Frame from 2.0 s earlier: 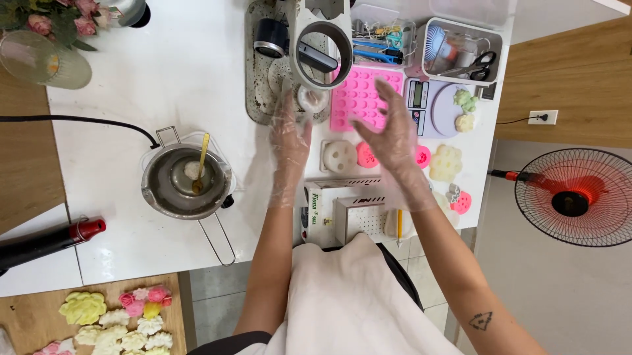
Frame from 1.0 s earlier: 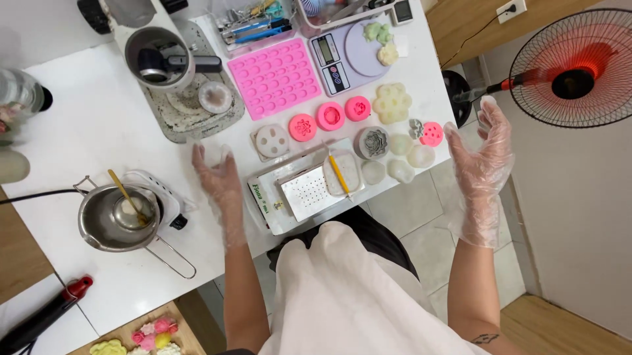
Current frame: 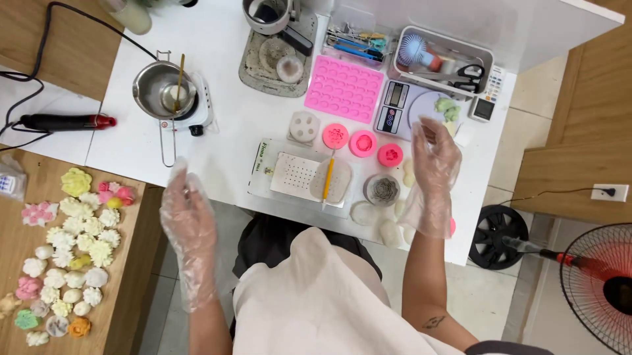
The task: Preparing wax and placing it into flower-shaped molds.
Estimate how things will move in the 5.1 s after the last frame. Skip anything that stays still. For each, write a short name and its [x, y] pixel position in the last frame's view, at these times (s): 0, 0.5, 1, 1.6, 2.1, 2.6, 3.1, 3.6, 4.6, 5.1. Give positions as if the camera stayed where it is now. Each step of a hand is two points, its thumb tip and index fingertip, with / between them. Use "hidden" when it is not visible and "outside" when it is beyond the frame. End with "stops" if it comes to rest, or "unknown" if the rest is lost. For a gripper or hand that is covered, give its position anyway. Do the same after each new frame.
gold spoon: [180, 83] [180, 83] [180, 83] [180, 83] [180, 83] [180, 83] [157, 89] [141, 87] [148, 99] [144, 97]
left hand: [198, 181]/[191, 163] [191, 193]/[178, 189] [205, 206]/[192, 213] outside/[55, 288] outside/[20, 298] outside/[2, 282] outside/[16, 254] [49, 212]/[76, 209] [156, 141]/[175, 151] [158, 143]/[178, 154]
right hand: [418, 129]/[427, 120] [492, 143]/[504, 137] [414, 156]/[427, 141] [96, 190]/[94, 169] outside [105, 69]/[138, 67] [97, 62]/[113, 70] [70, 67]/[91, 76] [88, 80]/[104, 89] [86, 79]/[102, 88]

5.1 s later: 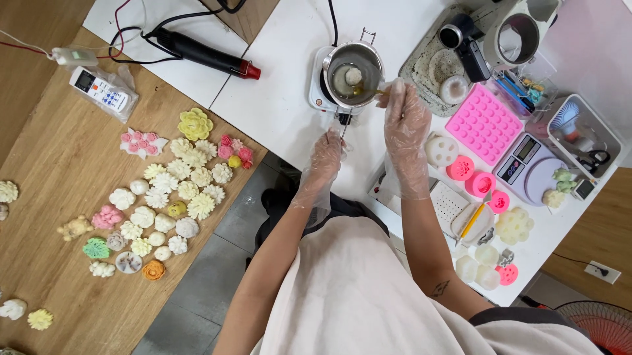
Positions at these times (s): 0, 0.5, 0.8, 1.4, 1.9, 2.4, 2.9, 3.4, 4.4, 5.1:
gold spoon: [370, 92] [351, 91] [338, 105] [331, 116] [325, 114] [319, 121] [325, 116] [336, 80] [337, 80] [346, 98]
white spiky wax flower: [165, 183] [165, 183] [165, 183] [165, 183] [165, 183] [161, 169] [157, 156] [188, 114] [313, 94] [313, 94]
left hand: [334, 130]/[342, 146] [331, 138]/[333, 145] [285, 175]/[298, 187] [151, 208]/[131, 214] [148, 198]/[141, 197] [152, 161]/[149, 160] [154, 169]/[148, 160] [182, 127]/[183, 124] [191, 122]/[198, 129] [95, 177]/[77, 166]
right hand: [396, 83]/[389, 91] [371, 87]/[366, 91] [361, 90]/[359, 95] [361, 112]/[355, 113] [352, 113]/[353, 114] [342, 125]/[346, 124] [350, 122]/[353, 121] [359, 89]/[362, 88] [355, 88]/[360, 88] [361, 113]/[364, 112]

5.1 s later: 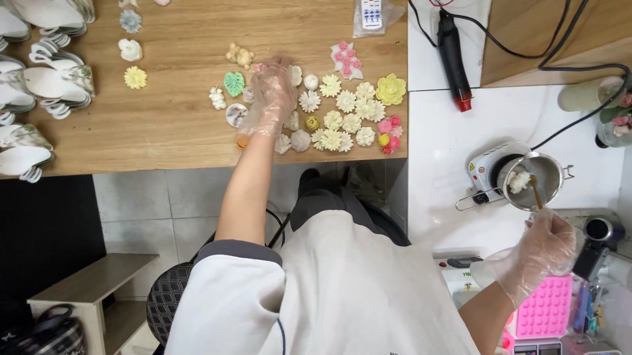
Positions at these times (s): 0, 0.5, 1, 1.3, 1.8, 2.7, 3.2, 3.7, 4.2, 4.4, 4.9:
gold spoon: [536, 194] [511, 182] [531, 179] [534, 199] [531, 189] [535, 177] stops
white round-petaled wax flower: [292, 75] [291, 67] [492, 151] [501, 156] [514, 163] stops
white wax bear figure: [217, 98] [217, 98] [217, 98] [217, 98] [217, 98] [197, 86] [379, 110] [484, 148] [542, 143] [545, 145] [558, 152]
left hand: [290, 79]/[283, 60] [283, 76]/[281, 50] [463, 158]/[497, 152] [505, 176]/[509, 167] [299, 128]/[292, 117] [205, 90]/[194, 94] [371, 129]/[365, 109] [476, 160]/[476, 140] [530, 150]/[535, 133] [534, 153]/[541, 136] [547, 163]/[548, 140]
right hand: [543, 216]/[542, 216] [521, 201]/[520, 203] [542, 201]/[543, 202] [536, 203]/[538, 204] [534, 220]/[537, 217] [525, 216]/[533, 214] [521, 207]/[534, 206] [574, 197]/[589, 198] [595, 199]/[604, 198] [595, 201]/[606, 200] [624, 191]/[630, 191]

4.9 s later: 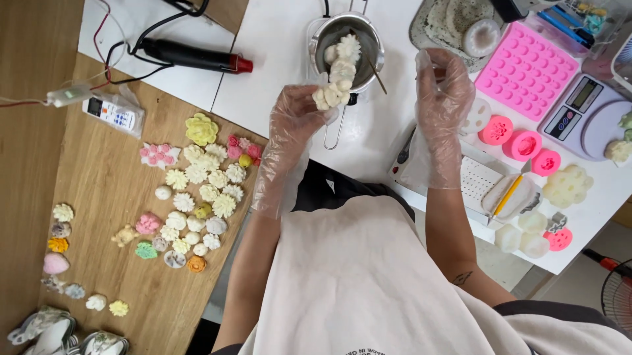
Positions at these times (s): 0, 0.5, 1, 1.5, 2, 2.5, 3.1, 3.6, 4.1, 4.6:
white wax bear figure: [332, 95] [285, 171] [261, 223] [266, 247] [272, 242] [260, 241] [275, 241] [283, 233] stops
left hand: [332, 113]/[317, 89] [289, 184]/[275, 160] [261, 246]/[245, 213] [259, 258]/[264, 238] [269, 249]/[271, 232] [239, 249]/[257, 233] [257, 240]/[284, 245] [269, 233]/[290, 239] [270, 229]/[293, 239] [268, 238]/[290, 227]
right hand: [422, 62]/[428, 55] [303, 163]/[303, 151] [279, 212]/[275, 203] [265, 240]/[270, 232] [267, 240]/[272, 231] [267, 238]/[270, 226] [280, 232]/[284, 228] [291, 222]/[297, 222] [282, 228]/[290, 229] [284, 227]/[288, 224]

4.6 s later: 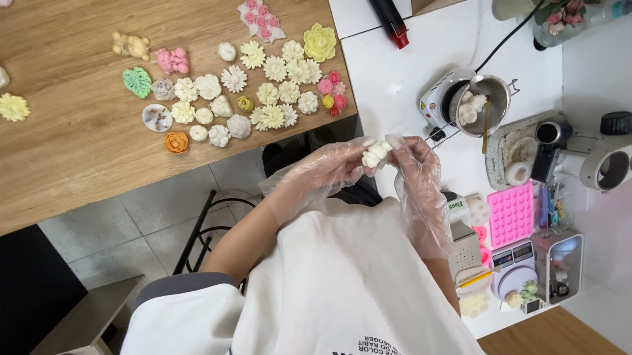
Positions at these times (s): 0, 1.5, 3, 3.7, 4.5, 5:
white wax bear figure: [376, 153] [376, 123] [245, 128] [361, 166] [343, 161] [343, 139]
left hand: [364, 143]/[380, 150] [350, 129]/[355, 124] [205, 138]/[230, 128] [375, 136]/[378, 156] [384, 128]/[384, 151] [356, 117]/[345, 117]
right hand: [397, 142]/[393, 144] [362, 144]/[367, 125] [331, 164]/[343, 135] [386, 148]/[395, 144] [400, 154]/[402, 157] [393, 138]/[389, 145]

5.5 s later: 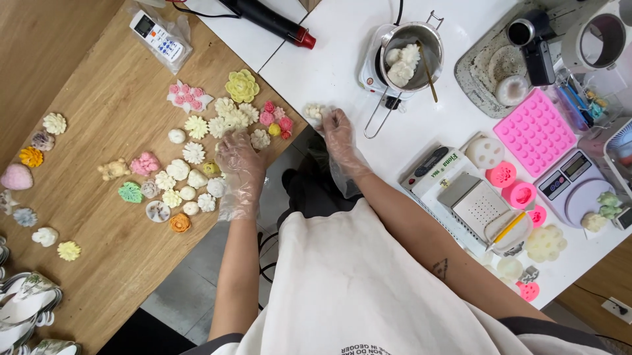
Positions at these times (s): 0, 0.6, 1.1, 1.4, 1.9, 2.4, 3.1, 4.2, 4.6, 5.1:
small cream wax flower: [260, 139] [260, 139] [261, 143] [303, 162] [443, 71] [419, 47] [385, 96] stops
white wax ball: [177, 136] [177, 136] [177, 136] [177, 136] [177, 136] [177, 136] [177, 136] [150, 129] [137, 125] [296, 119]
left hand: [265, 151]/[242, 133] [269, 146]/[246, 130] [271, 152]/[244, 139] [302, 171]/[281, 155] [314, 161]/[285, 142] [312, 161]/[288, 143] [241, 214]/[223, 207] [129, 264]/[112, 262] [151, 236]/[132, 228] [195, 217]/[183, 206]
right hand: [324, 114]/[323, 121] [304, 123]/[308, 130] [316, 163]/[317, 165] [305, 164]/[301, 150] [432, 73]/[439, 64] [434, 46]/[432, 42] [377, 70]/[383, 58] [129, 151]/[129, 145] [97, 137]/[103, 136] [273, 143]/[275, 121]

